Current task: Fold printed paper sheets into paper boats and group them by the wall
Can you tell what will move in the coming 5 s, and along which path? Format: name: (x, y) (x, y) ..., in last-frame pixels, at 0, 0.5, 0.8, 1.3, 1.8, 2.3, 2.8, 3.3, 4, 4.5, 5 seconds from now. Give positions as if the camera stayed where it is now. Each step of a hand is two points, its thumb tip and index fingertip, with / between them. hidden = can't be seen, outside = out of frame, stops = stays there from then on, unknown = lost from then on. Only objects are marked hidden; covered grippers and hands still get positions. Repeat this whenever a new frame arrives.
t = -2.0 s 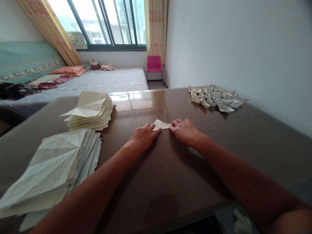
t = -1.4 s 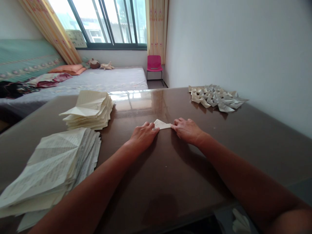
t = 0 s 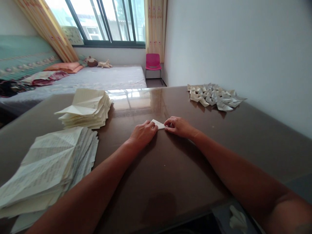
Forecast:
left hand: (154, 130)/(155, 130) (154, 129)/(154, 130) (156, 128)/(155, 129) (154, 128)/(155, 129) (153, 127)/(154, 127) (158, 125)/(160, 123) (159, 125)/(157, 126) (159, 125)/(158, 125) (150, 121)/(150, 121) (158, 125)/(159, 126) (156, 122)/(158, 121)
right hand: (166, 128)/(166, 127) (168, 125)/(166, 125) (166, 127)/(166, 126) (166, 124)/(165, 124) (164, 124)/(164, 124) (161, 126)/(160, 127) (160, 126)/(161, 127) (163, 129)/(163, 130) (170, 124)/(170, 124) (162, 125)/(159, 119) (162, 122)/(163, 122)

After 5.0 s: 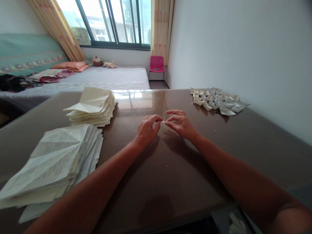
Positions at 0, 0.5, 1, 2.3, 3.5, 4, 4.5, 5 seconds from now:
folded printed paper sheet: (163, 122) (162, 124) (163, 127) (161, 124) (162, 125) (164, 131) (164, 132) (165, 134)
left hand: (160, 123)/(162, 122) (162, 124)/(162, 126) (163, 127)/(161, 130) (154, 127)/(153, 132) (160, 127)/(159, 118) (161, 128)/(161, 120) (158, 132)/(160, 127) (157, 135)/(162, 133)
right hand: (166, 123)/(166, 123) (165, 125)/(164, 122) (165, 126)/(165, 129) (166, 129)/(163, 126) (165, 126)/(164, 125) (164, 127)/(164, 126) (166, 130)/(165, 126) (173, 134)/(168, 134)

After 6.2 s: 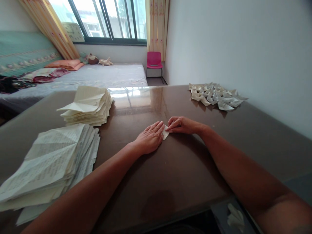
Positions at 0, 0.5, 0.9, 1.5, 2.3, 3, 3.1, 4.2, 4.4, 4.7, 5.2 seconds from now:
left hand: (164, 137)/(165, 127) (166, 137)/(164, 125) (166, 139)/(162, 124) (162, 138)/(165, 135) (158, 132)/(160, 132) (157, 126)/(157, 125) (157, 127)/(157, 126) (156, 133)/(162, 131) (154, 133)/(157, 133) (154, 132)/(152, 135) (156, 131)/(155, 131)
right hand: (171, 133)/(165, 132) (166, 125)/(164, 125) (166, 128)/(161, 126) (165, 129)/(162, 129) (168, 131)/(166, 131) (166, 127)/(167, 126) (166, 127)/(167, 127) (171, 131)/(163, 131) (175, 132)/(167, 131) (170, 127)/(169, 127) (165, 131)/(166, 129)

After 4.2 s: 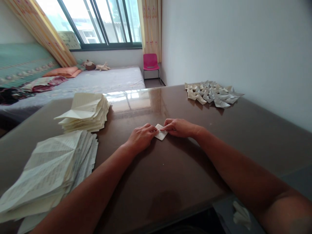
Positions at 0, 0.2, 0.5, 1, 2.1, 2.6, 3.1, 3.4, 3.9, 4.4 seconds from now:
folded printed paper sheet: (160, 132) (160, 132) (160, 132) (159, 135) (158, 134) (157, 122) (160, 130) stops
left hand: (154, 135)/(159, 133) (151, 135)/(155, 135) (151, 134)/(150, 137) (153, 133)/(153, 133) (157, 129)/(158, 126) (156, 128)/(153, 124) (154, 133)/(157, 133) (156, 132)/(158, 132) (155, 126)/(157, 124) (156, 127)/(159, 122)
right hand: (168, 132)/(160, 132) (172, 132)/(165, 132) (167, 128)/(167, 128) (162, 132)/(163, 130) (160, 132)/(159, 130) (160, 127)/(161, 123) (167, 132)/(163, 129) (167, 132)/(167, 132) (166, 128)/(166, 127) (167, 129)/(165, 129)

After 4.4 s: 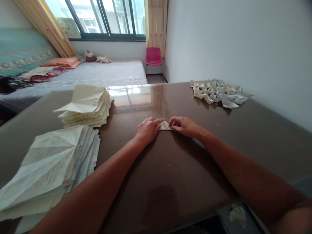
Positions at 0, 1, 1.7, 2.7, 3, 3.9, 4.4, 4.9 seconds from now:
left hand: (161, 125)/(164, 120) (162, 133)/(170, 128) (163, 134)/(169, 128) (160, 130)/(163, 123) (161, 127)/(163, 120) (164, 124)/(164, 116) (163, 124)/(165, 117) (164, 125)/(167, 118)
right hand: (172, 127)/(170, 127) (181, 133)/(175, 133) (171, 131)/(167, 127) (165, 131)/(165, 126) (166, 128)/(165, 125) (164, 127)/(160, 119) stops

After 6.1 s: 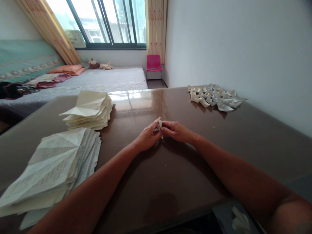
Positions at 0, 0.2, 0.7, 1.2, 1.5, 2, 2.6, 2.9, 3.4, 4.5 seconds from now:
folded printed paper sheet: (160, 127) (160, 128) (161, 129) (162, 130) (162, 127) (160, 131) (162, 134) (162, 136) stops
left hand: (163, 133)/(162, 119) (163, 133)/(162, 119) (163, 134)/(163, 120) (164, 134)/(164, 121) (161, 134)/(164, 118) (158, 132)/(161, 121) (156, 135)/(158, 131) (157, 136)/(159, 134) (158, 138)/(160, 139) (164, 138)/(160, 139)
right hand: (161, 129)/(159, 131) (161, 130)/(160, 132) (162, 131)/(160, 131) (163, 132)/(161, 131) (162, 130)/(161, 128) (162, 131)/(159, 128) (163, 133)/(163, 129) (166, 136)/(163, 134) (168, 138)/(164, 138) (165, 136)/(162, 133)

